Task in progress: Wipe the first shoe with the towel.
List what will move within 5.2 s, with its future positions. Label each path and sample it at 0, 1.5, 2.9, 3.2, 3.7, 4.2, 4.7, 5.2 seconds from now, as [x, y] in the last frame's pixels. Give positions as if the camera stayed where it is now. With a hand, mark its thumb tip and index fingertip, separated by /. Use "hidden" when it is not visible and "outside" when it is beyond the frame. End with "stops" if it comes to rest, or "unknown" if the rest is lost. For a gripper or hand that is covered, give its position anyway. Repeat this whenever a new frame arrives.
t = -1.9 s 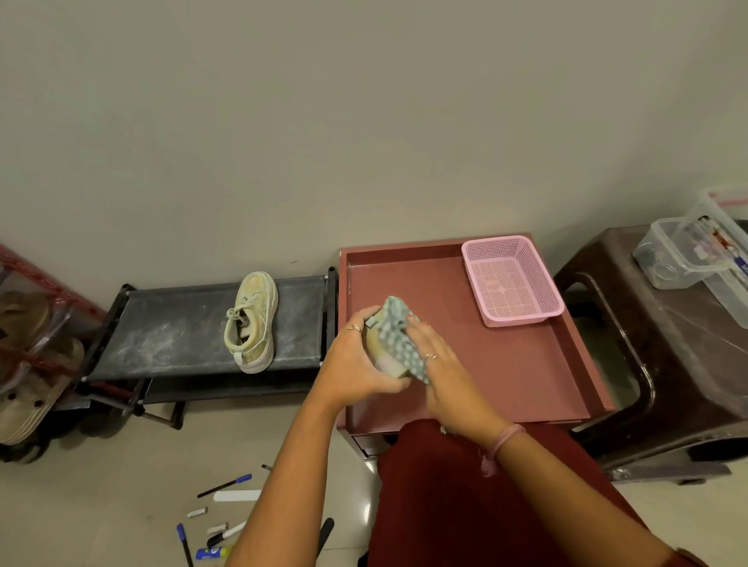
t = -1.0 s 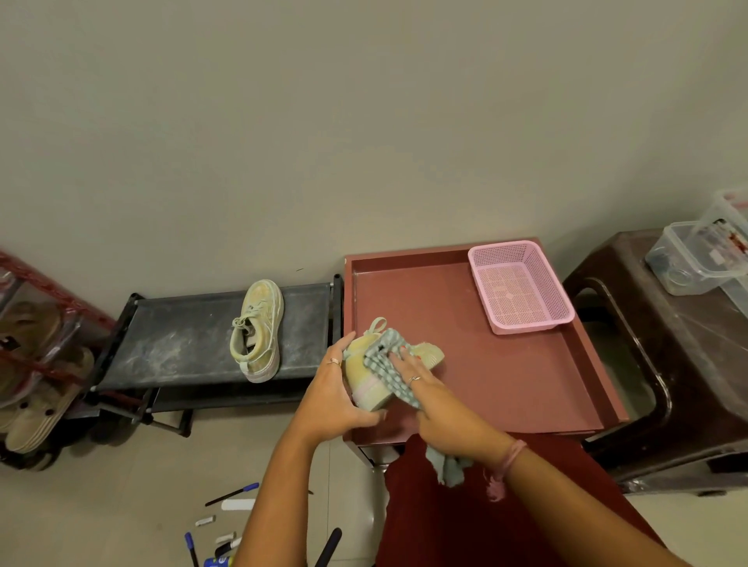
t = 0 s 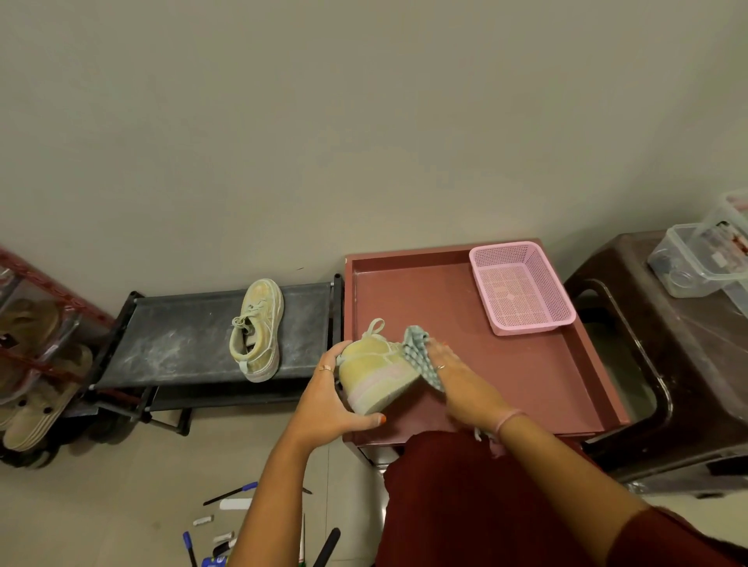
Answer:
pale yellow sneaker: [379, 369] [393, 374] [390, 369] [393, 364] [392, 378] [387, 382] [398, 369] [395, 377]
blue-green checkered towel: [421, 355] [413, 346] [414, 356] [388, 373] [426, 343] [418, 344] [389, 371] [427, 347]
left hand: [383, 422]/[355, 343] [380, 420]/[378, 345] [386, 421]/[371, 340] [386, 422]/[362, 348] [381, 431]/[362, 357] [371, 432]/[347, 362] [378, 426]/[356, 362] [376, 428]/[357, 368]
right hand: [451, 379]/[432, 333] [435, 365]/[428, 327] [437, 397]/[425, 339] [428, 401]/[395, 353] [446, 377]/[437, 331] [436, 362]/[430, 326] [408, 416]/[399, 358] [462, 361]/[443, 331]

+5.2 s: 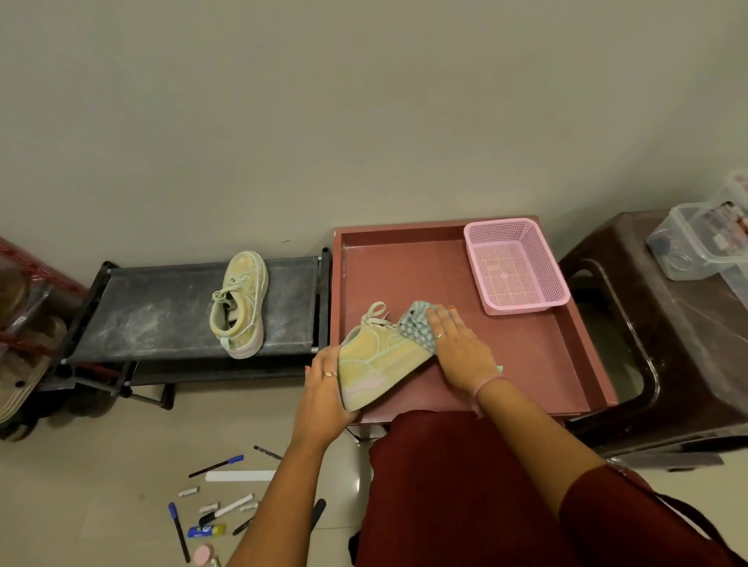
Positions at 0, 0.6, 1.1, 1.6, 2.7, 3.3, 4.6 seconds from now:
pale yellow sneaker: [383, 357] [387, 350] [390, 349] [402, 341] [393, 347] [397, 347] [411, 333]
blue-green checkered towel: [417, 326] [422, 325] [405, 340] [384, 350] [421, 334] [440, 311] [472, 350]
left hand: [362, 407]/[344, 346] [383, 394]/[330, 326] [382, 397]/[341, 338] [387, 396]/[348, 342] [382, 399]/[345, 340] [384, 400]/[347, 343] [425, 360]/[393, 295]
right hand: [453, 341]/[434, 309] [438, 362]/[426, 314] [417, 349]/[405, 323] [416, 380]/[399, 363] [439, 372]/[432, 341] [473, 338]/[452, 294] [483, 394]/[482, 339]

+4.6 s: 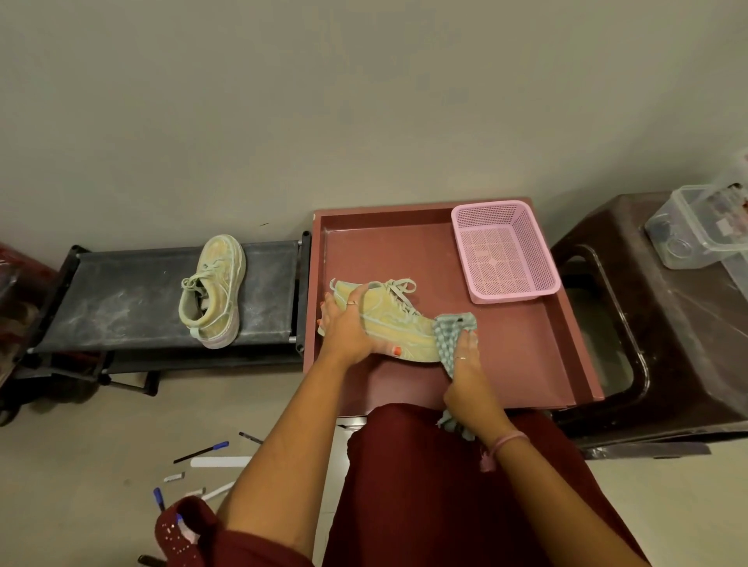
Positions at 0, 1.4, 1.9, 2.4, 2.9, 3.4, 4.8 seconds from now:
blue-green checkered towel: [455, 341] [452, 317] [456, 316] [434, 334] [441, 339] [435, 337] [446, 341]
left hand: [403, 352]/[372, 283] [397, 320]/[369, 278] [398, 316]/[373, 272] [397, 316]/[372, 271] stops
right hand: [465, 388]/[465, 330] [473, 331]/[450, 313] [487, 318]/[461, 304] [461, 333]/[443, 331] [478, 359]/[437, 334] [465, 367]/[438, 328] [457, 357]/[436, 326]

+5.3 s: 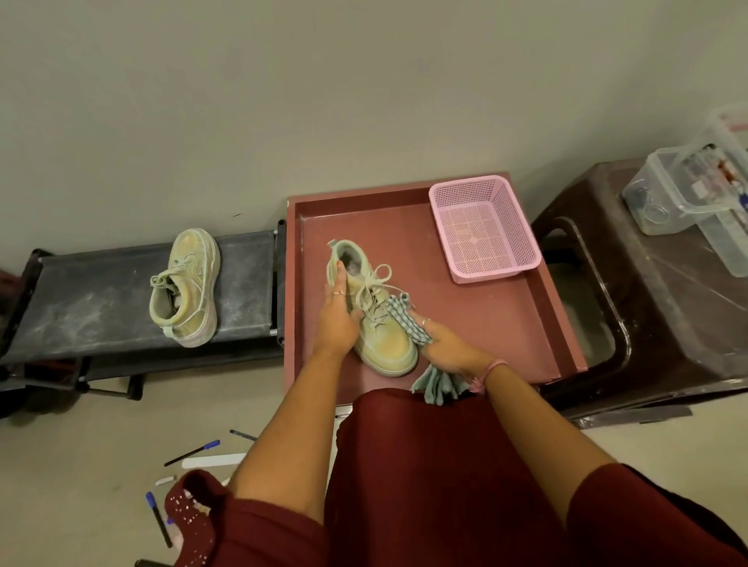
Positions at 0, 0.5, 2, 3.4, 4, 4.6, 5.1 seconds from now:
pale yellow sneaker: [374, 311] [375, 303] [376, 305] [373, 301] [360, 312] [352, 317] [346, 307]
blue-green checkered towel: [415, 330] [412, 329] [409, 329] [472, 368] [395, 326] [390, 307] [346, 321]
left hand: [360, 311]/[340, 263] [395, 344]/[361, 310] [395, 346]/[360, 313] [416, 342]/[361, 325] [351, 345]/[313, 337] [330, 343]/[318, 343] [328, 329]/[300, 337]
right hand: [428, 353]/[410, 316] [417, 356]/[399, 316] [407, 348]/[393, 301] [480, 385]/[462, 350] [418, 362]/[390, 315] [416, 353]/[391, 302] [374, 364]/[347, 313]

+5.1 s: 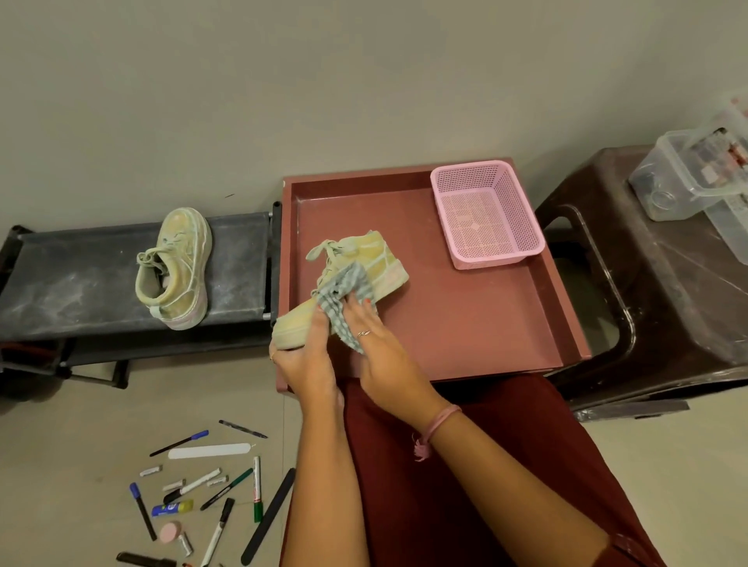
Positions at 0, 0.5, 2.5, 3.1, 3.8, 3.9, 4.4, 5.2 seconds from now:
blue-green checkered towel: [344, 300] [340, 274] [387, 264] [388, 274] [344, 297] [345, 292] [356, 300] [377, 246]
left hand: [324, 308]/[295, 318] [327, 315]/[293, 313] [319, 311]/[301, 312] [316, 308]/[308, 308] stops
right hand: [372, 346]/[345, 292] [375, 321]/[335, 268] [398, 308]/[401, 269] [404, 318]/[410, 269] [362, 328]/[346, 296] [374, 321]/[356, 293] [361, 315]/[354, 297] [396, 271]/[371, 250]

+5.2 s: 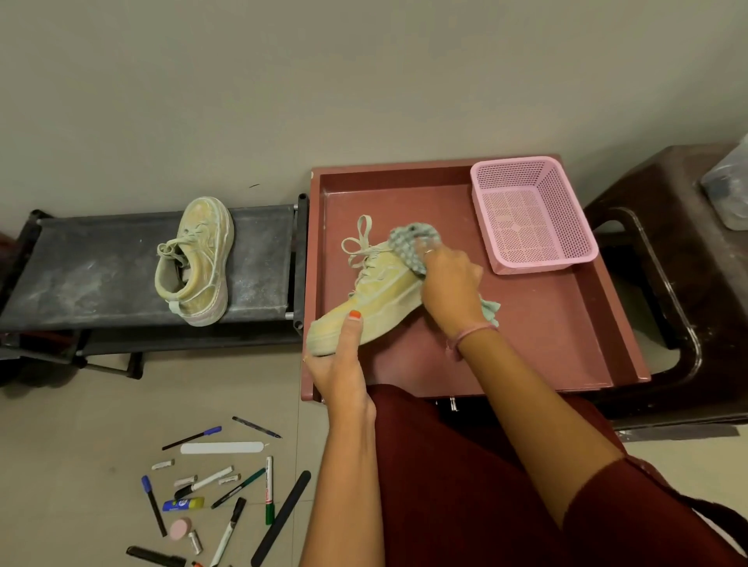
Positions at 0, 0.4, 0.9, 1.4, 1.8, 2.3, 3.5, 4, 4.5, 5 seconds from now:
pale yellow sneaker: [376, 296] [379, 296] [387, 294] [383, 297] [385, 296] [383, 294] [381, 294] [395, 292] [432, 290] [456, 316]
blue-green checkered towel: [415, 247] [408, 242] [452, 264] [389, 278] [392, 254] [442, 252] [457, 285] [471, 307] [510, 333] [544, 363]
left hand: [355, 318]/[340, 313] [363, 320]/[333, 317] [365, 321]/[331, 317] [367, 315]/[334, 315] [366, 313]/[333, 314] [355, 316]/[331, 316] [349, 313]/[337, 313] [337, 323]/[328, 317] [363, 312]/[367, 308] [467, 320]/[490, 325]
right hand: [435, 275]/[407, 250] [427, 249]/[412, 233] [468, 291]/[456, 271] [423, 295]/[411, 257] [412, 309]/[392, 249] [457, 285]/[442, 268] [473, 304]/[471, 286] [481, 300]/[472, 288] [502, 293]/[515, 275] [559, 314]/[542, 307]

